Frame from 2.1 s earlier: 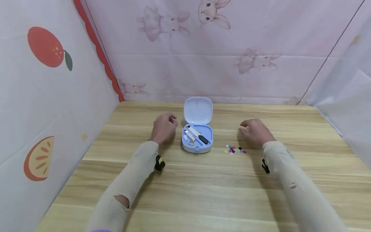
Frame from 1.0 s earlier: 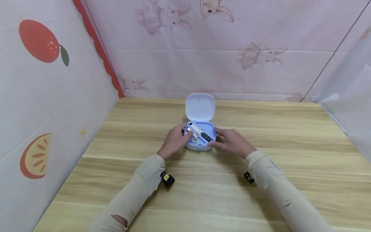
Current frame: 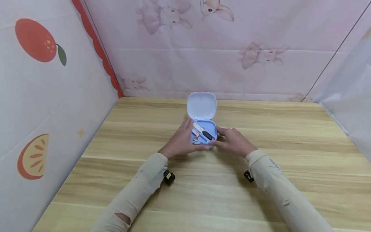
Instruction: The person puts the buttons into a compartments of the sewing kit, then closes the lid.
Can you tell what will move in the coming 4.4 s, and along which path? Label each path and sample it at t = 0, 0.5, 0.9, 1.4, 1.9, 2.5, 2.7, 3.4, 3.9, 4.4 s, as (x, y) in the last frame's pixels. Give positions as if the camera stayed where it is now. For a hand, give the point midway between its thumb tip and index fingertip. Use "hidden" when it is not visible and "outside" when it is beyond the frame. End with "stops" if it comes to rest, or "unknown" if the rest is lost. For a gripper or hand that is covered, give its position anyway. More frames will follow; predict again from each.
right hand: (209, 134) (208, 135) (206, 136) (208, 139) (208, 139) (208, 138) (207, 139) (208, 138) (212, 134) (230, 136)

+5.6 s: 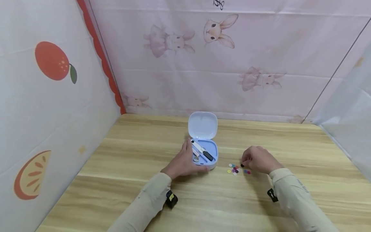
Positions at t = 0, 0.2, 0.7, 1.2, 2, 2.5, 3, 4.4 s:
black button: (242, 166) (242, 165) (240, 165) (240, 162) (239, 160) (238, 158) (230, 149) (210, 149)
right hand: (240, 164) (240, 164) (237, 163) (237, 162) (236, 161) (235, 159) (227, 151) (208, 150)

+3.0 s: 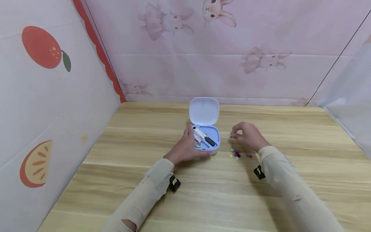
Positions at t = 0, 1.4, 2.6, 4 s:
black button: (231, 135) (212, 136) stops
right hand: (229, 137) (209, 137) (209, 135) unknown

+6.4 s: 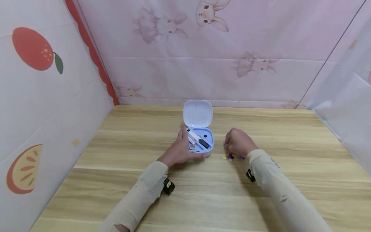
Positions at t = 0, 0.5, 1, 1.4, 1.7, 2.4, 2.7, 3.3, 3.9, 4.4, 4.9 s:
white button: (225, 148) (225, 148) (224, 147) (223, 143) (221, 136) (212, 133) (210, 135) (206, 136) stops
right hand: (223, 147) (224, 148) (224, 147) (224, 144) (220, 138) (210, 135) (208, 135) (205, 139) stops

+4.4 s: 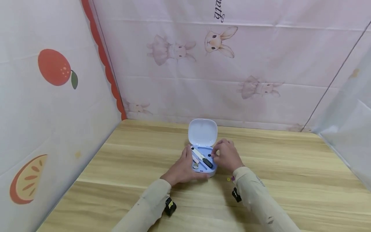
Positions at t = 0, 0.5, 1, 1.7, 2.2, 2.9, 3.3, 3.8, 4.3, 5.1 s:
teal button: (235, 169) (235, 169) (235, 169) (232, 169) (232, 168) (233, 167) (233, 167) (233, 166) (232, 166) (220, 149)
right hand: (211, 157) (210, 156) (223, 154) (229, 170) (229, 168) (230, 168) (231, 167) (233, 167) (232, 165) (218, 153)

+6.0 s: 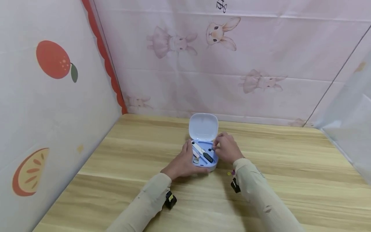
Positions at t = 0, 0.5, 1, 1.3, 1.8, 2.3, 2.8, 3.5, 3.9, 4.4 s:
right hand: (212, 150) (211, 149) (212, 150) (211, 149) (213, 147) (227, 147) (235, 158) (234, 165) (235, 164) (233, 162)

